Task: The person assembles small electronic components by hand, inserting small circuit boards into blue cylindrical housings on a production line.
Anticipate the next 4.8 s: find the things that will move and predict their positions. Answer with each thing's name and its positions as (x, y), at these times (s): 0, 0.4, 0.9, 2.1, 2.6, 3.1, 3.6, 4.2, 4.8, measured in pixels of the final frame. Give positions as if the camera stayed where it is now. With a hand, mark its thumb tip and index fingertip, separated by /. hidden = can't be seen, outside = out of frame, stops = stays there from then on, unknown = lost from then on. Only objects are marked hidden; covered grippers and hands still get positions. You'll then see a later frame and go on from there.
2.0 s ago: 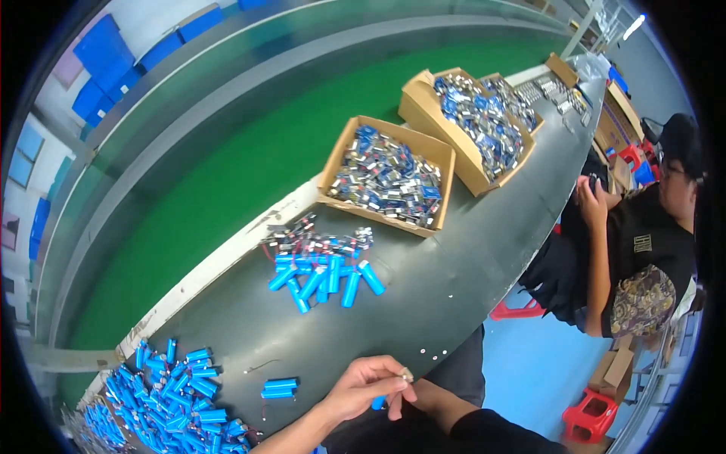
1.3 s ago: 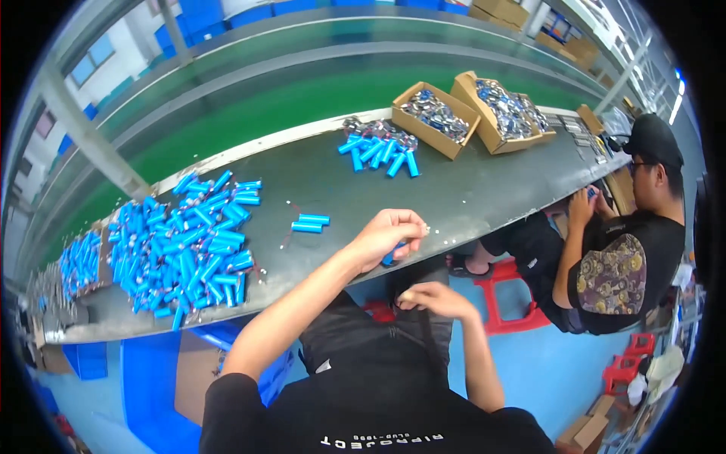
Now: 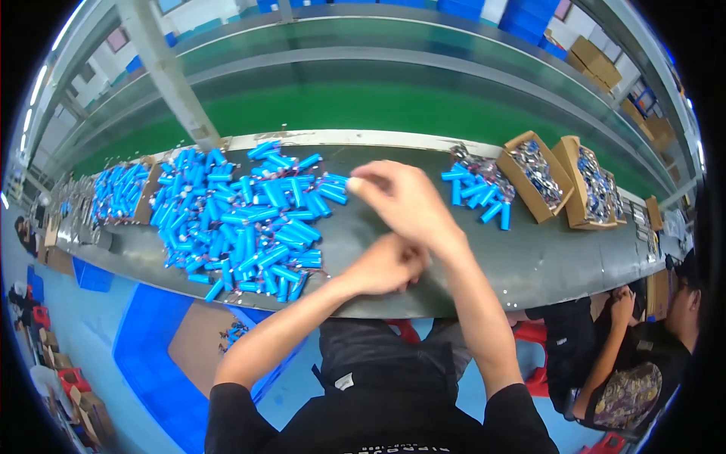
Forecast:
blue cylindrical battery with wire lead: hidden (437, 224) hidden (434, 245) stops
left hand: (421, 265)/(420, 270) (459, 222)/(458, 218) (456, 245)/(461, 243) (452, 242)/(451, 238) (449, 244)/(448, 239) (451, 247)/(450, 242) stops
right hand: (356, 184)/(361, 174) (470, 220)/(464, 218) (471, 245)/(465, 248) (528, 186)/(537, 164) (520, 180)/(544, 160) (519, 179)/(544, 167) (521, 177)/(547, 169) (523, 175)/(545, 170) (523, 175)/(539, 166)

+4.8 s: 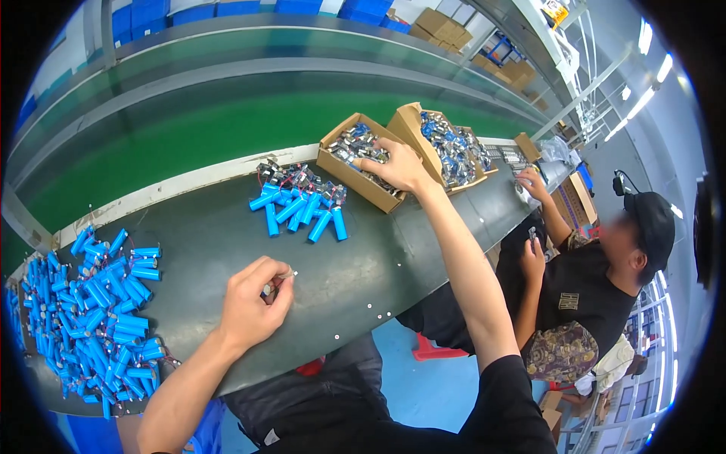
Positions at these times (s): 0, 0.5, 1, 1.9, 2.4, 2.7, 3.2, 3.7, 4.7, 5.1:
handful of small blue circuit boards: hidden hidden (373, 157) (421, 139) (403, 230) (407, 236) stops
handful of small blue circuit boards: hidden hidden hidden hidden hidden hidden hidden (388, 170) (383, 159) (384, 147)
right hand: (356, 165)/(376, 147) (355, 165)/(375, 146) (356, 165)/(370, 148) (424, 129)/(419, 128) (416, 217)/(413, 202) (422, 234)/(422, 213) (394, 178)/(405, 146) (370, 176)/(381, 146) (366, 161)/(379, 154) (372, 148)/(379, 148)

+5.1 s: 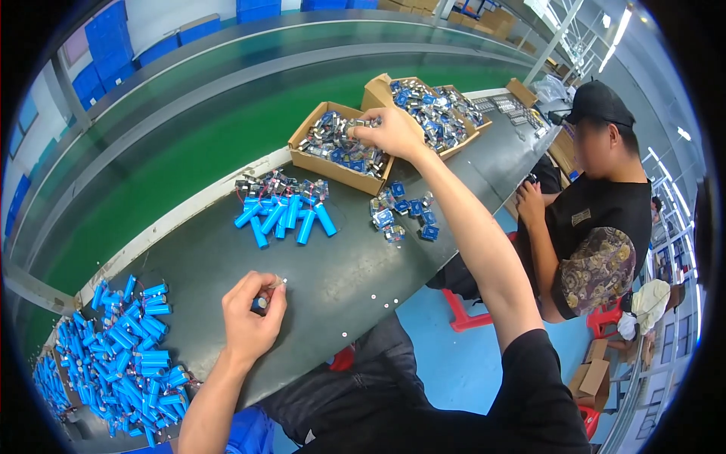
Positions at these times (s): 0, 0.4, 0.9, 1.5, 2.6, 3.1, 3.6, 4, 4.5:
blue cylindrical battery with wire lead: (261, 303) (259, 304) (259, 304) (260, 303) (260, 303) (255, 303) (260, 295) (306, 291) (304, 292)
handful of small blue circuit boards: (363, 128) (396, 115) (410, 194) (400, 199) stops
right hand: (352, 132)/(361, 129) (388, 106)/(386, 111) (403, 199)/(406, 187) (414, 174)/(411, 166) (427, 182)/(426, 164) (440, 233)/(448, 217) (419, 194)/(422, 186) (345, 276)/(340, 268) (352, 275)/(351, 279)

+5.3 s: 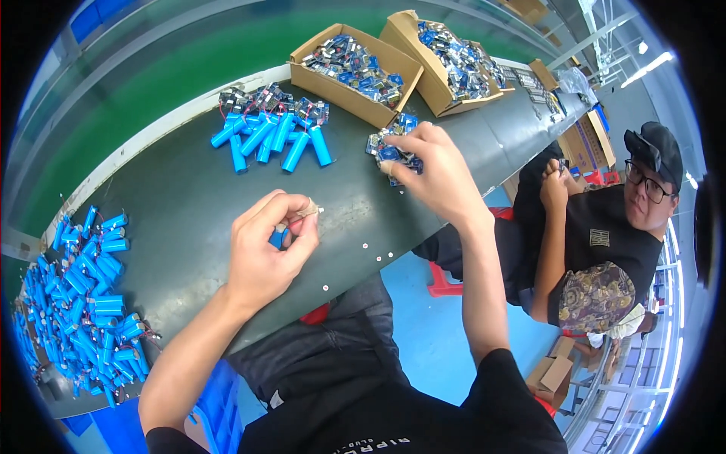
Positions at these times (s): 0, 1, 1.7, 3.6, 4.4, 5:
blue cylindrical battery with wire lead: (278, 236) (281, 233) (270, 227) (266, 225) stops
small circuit board with USB ports: (394, 158) (331, 204) (331, 184) (327, 185) (312, 189) (307, 188)
left hand: (312, 220)/(306, 214) (314, 219)/(316, 212) (305, 207)/(301, 203) (301, 210)/(298, 204) (300, 207)/(298, 196) (298, 206)/(295, 195)
right hand: (394, 158)/(395, 140) (349, 209)/(329, 179) (330, 203)/(326, 182) (346, 187)/(349, 180) (312, 208)/(307, 179) (309, 210)/(305, 176)

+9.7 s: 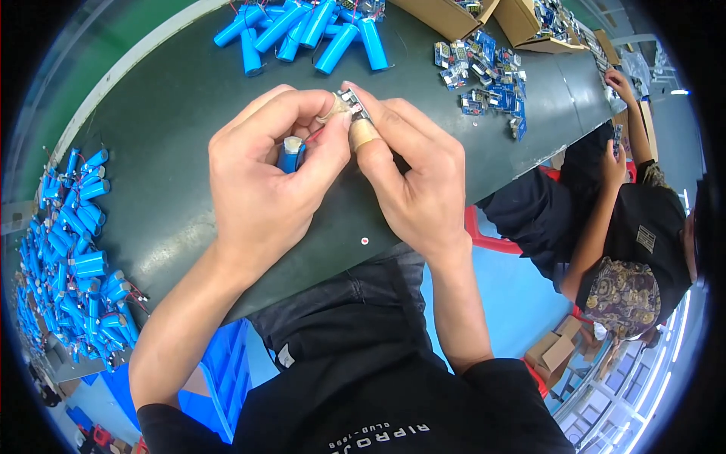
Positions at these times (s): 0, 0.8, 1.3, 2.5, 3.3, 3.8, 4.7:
small circuit board with USB ports: (352, 104) (353, 102) (348, 104) (336, 112) (348, 108) (344, 111) (352, 108)
right hand: (363, 129)/(352, 90) (362, 128)/(349, 88) (361, 130)/(346, 87) (351, 144)/(334, 96) (354, 138)/(349, 96) (349, 140)/(348, 99) (355, 140)/(352, 96)

